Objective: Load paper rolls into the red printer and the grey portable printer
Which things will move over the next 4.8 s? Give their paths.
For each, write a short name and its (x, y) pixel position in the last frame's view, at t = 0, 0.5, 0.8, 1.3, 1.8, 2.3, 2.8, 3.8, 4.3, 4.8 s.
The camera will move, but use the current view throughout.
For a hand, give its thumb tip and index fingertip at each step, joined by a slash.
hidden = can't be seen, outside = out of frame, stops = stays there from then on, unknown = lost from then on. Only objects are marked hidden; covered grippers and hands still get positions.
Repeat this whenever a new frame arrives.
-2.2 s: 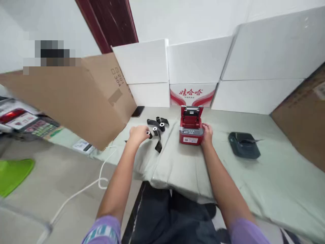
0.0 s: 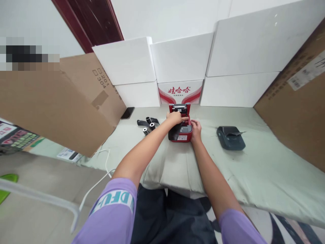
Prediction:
red printer: (182, 130) (182, 130) (182, 130) (180, 129) (181, 128) (180, 129) (180, 127) (217, 112) (214, 113) (214, 113)
left hand: (190, 118)/(181, 122) (190, 117)/(182, 124) (185, 117)/(181, 123) (181, 108)/(181, 112) (187, 117)/(181, 125) (189, 119)/(181, 126) (181, 134)/(172, 120) (218, 122)/(205, 109) (196, 143)/(197, 131) (176, 128)/(179, 124)
right hand: (192, 122)/(192, 121) (192, 122)/(192, 120) (191, 122)/(192, 120) (191, 122)/(192, 121) (191, 121)/(192, 121) (191, 122)/(192, 121) (185, 129)/(192, 116) (227, 118)/(237, 108) unknown

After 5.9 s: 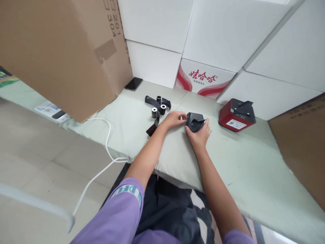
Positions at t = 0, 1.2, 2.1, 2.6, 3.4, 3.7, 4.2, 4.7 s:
right hand: (186, 127)/(207, 119) (186, 127)/(206, 118) (186, 127)/(205, 118) (187, 127)/(205, 118) (186, 127)/(205, 119) (186, 127)/(203, 121) (215, 122)/(206, 115) (205, 107)/(203, 109)

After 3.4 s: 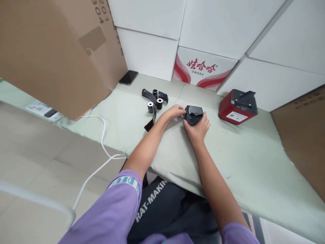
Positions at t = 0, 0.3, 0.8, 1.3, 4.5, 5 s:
paper roll with black strip: hidden hidden hidden (194, 112) (160, 92) (159, 94)
right hand: (184, 121)/(204, 113) (184, 121)/(202, 114) (214, 115)/(204, 108) (204, 99)/(202, 101) (156, 94)/(156, 90) (156, 96)/(158, 94)

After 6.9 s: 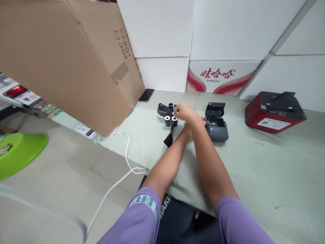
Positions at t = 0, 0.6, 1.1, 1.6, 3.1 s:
black paper roll: (167, 121) (165, 120) (173, 98) (255, 73) (216, 124)
right hand: (177, 116)/(173, 117) (166, 120)/(163, 117) (174, 97)/(178, 94) (249, 71)/(238, 80) (219, 119)/(214, 115)

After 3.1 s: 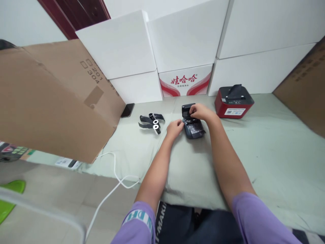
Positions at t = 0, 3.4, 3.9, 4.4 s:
grey portable printer: (192, 123) (195, 127) (194, 126) (195, 133)
left hand: (182, 123)/(182, 128) (194, 131)/(185, 119) (187, 121)/(185, 118) (180, 119)/(184, 121)

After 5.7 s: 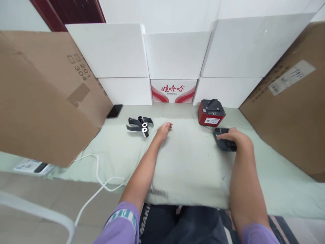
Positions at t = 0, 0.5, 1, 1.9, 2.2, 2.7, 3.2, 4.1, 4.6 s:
red printer: (211, 113) (211, 113) (211, 113) (193, 117) (175, 131) (177, 135) stops
left hand: (169, 124)/(173, 127) (169, 123)/(173, 127) (170, 125)/(171, 128) (169, 121)/(170, 121) (167, 123)/(170, 117) (168, 125)/(173, 118) (168, 136)/(167, 119) (168, 139)/(168, 120) (168, 141)/(169, 120)
right hand: (216, 138)/(227, 133) (200, 117)/(204, 116) (163, 114)/(163, 110) (187, 124)/(208, 108) (166, 142)/(186, 123) unknown

